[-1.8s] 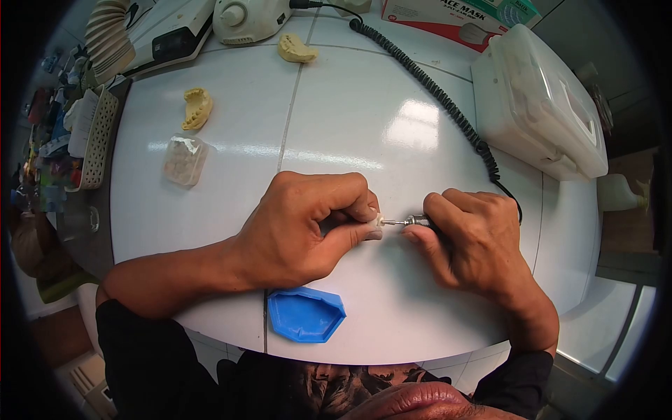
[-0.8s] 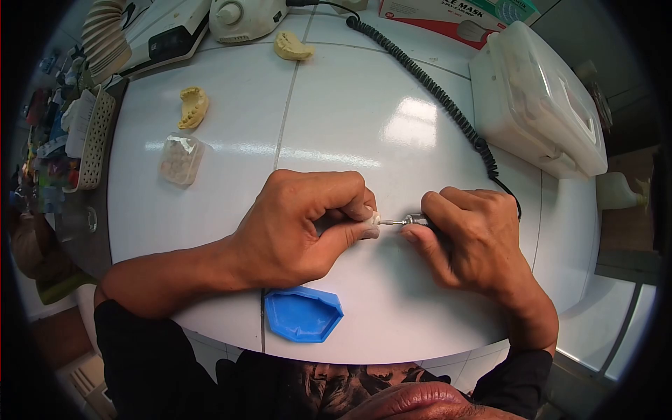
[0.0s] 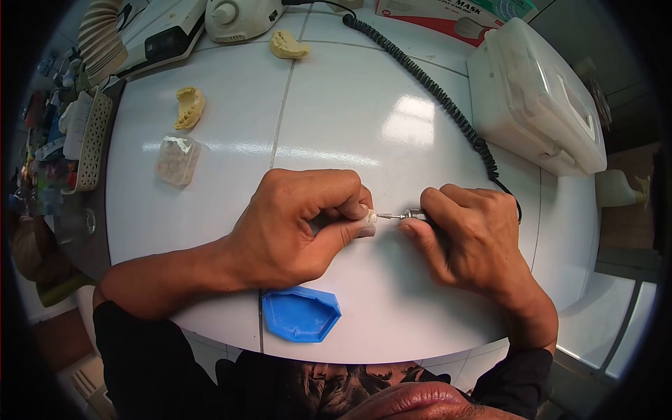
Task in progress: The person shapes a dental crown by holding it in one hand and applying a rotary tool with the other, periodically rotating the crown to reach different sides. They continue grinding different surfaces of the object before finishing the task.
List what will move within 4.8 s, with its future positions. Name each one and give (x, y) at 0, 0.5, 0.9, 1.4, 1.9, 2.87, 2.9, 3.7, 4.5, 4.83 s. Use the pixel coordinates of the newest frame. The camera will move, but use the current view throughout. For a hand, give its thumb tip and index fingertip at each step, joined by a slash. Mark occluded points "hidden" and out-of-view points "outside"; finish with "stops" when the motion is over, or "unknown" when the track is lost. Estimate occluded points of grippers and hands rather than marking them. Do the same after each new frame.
left hand: (358, 231)/(357, 221) (359, 229)/(352, 220) (361, 234)/(340, 228) (363, 245)/(344, 236) (362, 243)/(352, 236) (360, 238)/(348, 231) (359, 238)/(348, 232) (358, 226)/(354, 213) (356, 234)/(354, 218) (357, 233)/(355, 220)

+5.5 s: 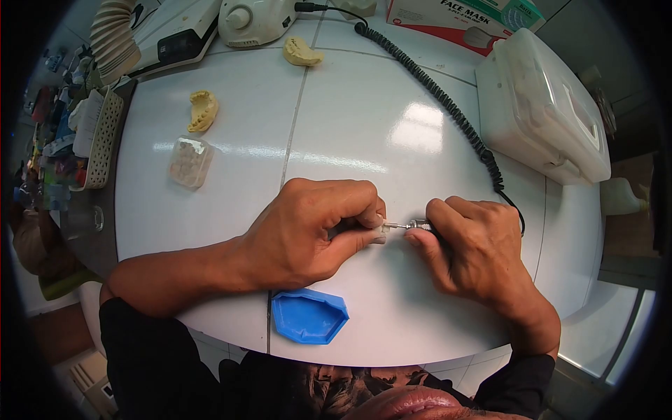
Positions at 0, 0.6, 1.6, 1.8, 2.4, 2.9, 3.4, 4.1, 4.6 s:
left hand: (366, 240)/(363, 227) (370, 238)/(364, 225) (371, 228)/(376, 215) (373, 222)/(377, 210) (369, 231)/(373, 212) (369, 235)/(370, 217) (373, 239)/(363, 227) (367, 239)/(361, 228) (365, 243)/(358, 235)

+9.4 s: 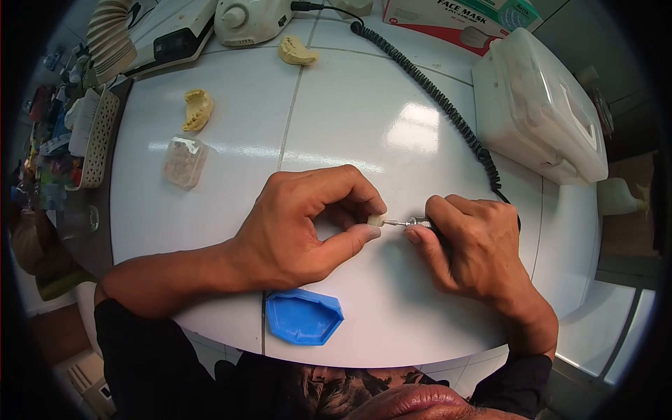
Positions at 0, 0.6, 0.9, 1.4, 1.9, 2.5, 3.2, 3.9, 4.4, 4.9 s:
left hand: (364, 234)/(372, 213) (361, 244)/(351, 232) (364, 244)/(354, 234) (366, 244)/(356, 234) (365, 236)/(362, 226) (363, 239)/(351, 236) (362, 239)/(357, 236) (367, 239)/(377, 225) (364, 238)/(374, 225) (363, 240)/(364, 233)

